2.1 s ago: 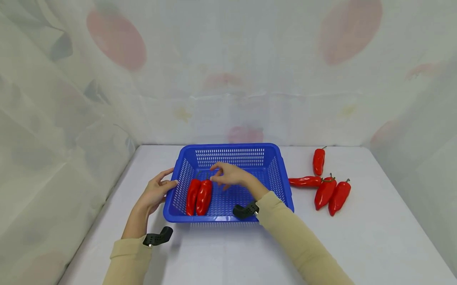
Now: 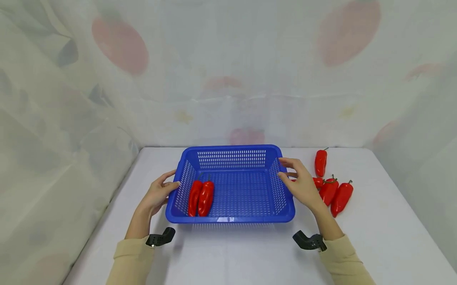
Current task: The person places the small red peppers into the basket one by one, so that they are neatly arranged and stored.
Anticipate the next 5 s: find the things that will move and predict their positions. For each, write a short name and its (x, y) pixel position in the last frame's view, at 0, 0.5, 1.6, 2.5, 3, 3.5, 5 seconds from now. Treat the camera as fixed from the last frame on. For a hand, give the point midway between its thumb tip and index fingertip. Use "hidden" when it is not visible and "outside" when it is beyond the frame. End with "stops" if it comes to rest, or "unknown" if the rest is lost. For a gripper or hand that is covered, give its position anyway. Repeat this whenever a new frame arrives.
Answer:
small red pepper: (342, 198) (342, 198) (342, 198) (341, 199) (341, 199) (343, 200) (337, 181)
right hand: (276, 168) (307, 170) (350, 182) (344, 191) (345, 192) (347, 192) (340, 172)

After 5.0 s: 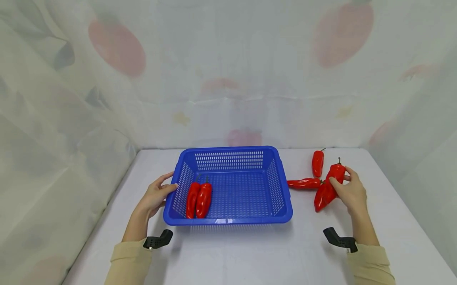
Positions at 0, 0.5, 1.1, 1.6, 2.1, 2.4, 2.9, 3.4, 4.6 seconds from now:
small red pepper: (333, 181) (323, 175) (309, 166) (299, 161) (284, 161) (274, 163) (259, 167) (249, 170) hidden
right hand: (337, 173) (324, 166) (311, 156) (301, 150) (283, 150) (272, 152) (256, 156) (244, 159) unknown

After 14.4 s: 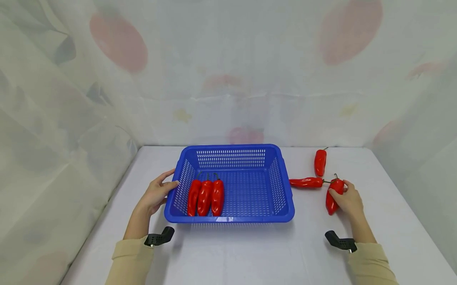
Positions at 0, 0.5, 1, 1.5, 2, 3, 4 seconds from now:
small red pepper: (334, 196) (338, 197) (341, 195) (344, 187) (337, 177) (310, 164) (281, 162)
right hand: (336, 187) (338, 188) (341, 185) (344, 176) (339, 168) (313, 153) (280, 149)

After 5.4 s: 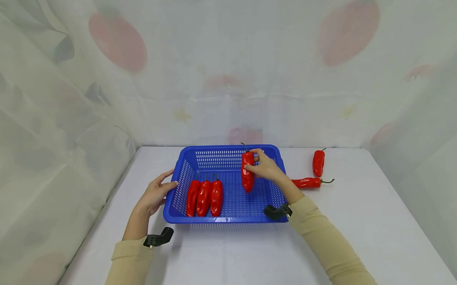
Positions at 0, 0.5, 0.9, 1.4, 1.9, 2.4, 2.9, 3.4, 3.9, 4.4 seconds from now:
small red pepper: (248, 171) (241, 177) (237, 183) (234, 187) (231, 193) (229, 195) stops
right hand: (243, 160) (236, 166) (231, 171) (229, 176) (226, 181) (224, 183) (223, 187) (222, 187) (222, 187) (226, 183)

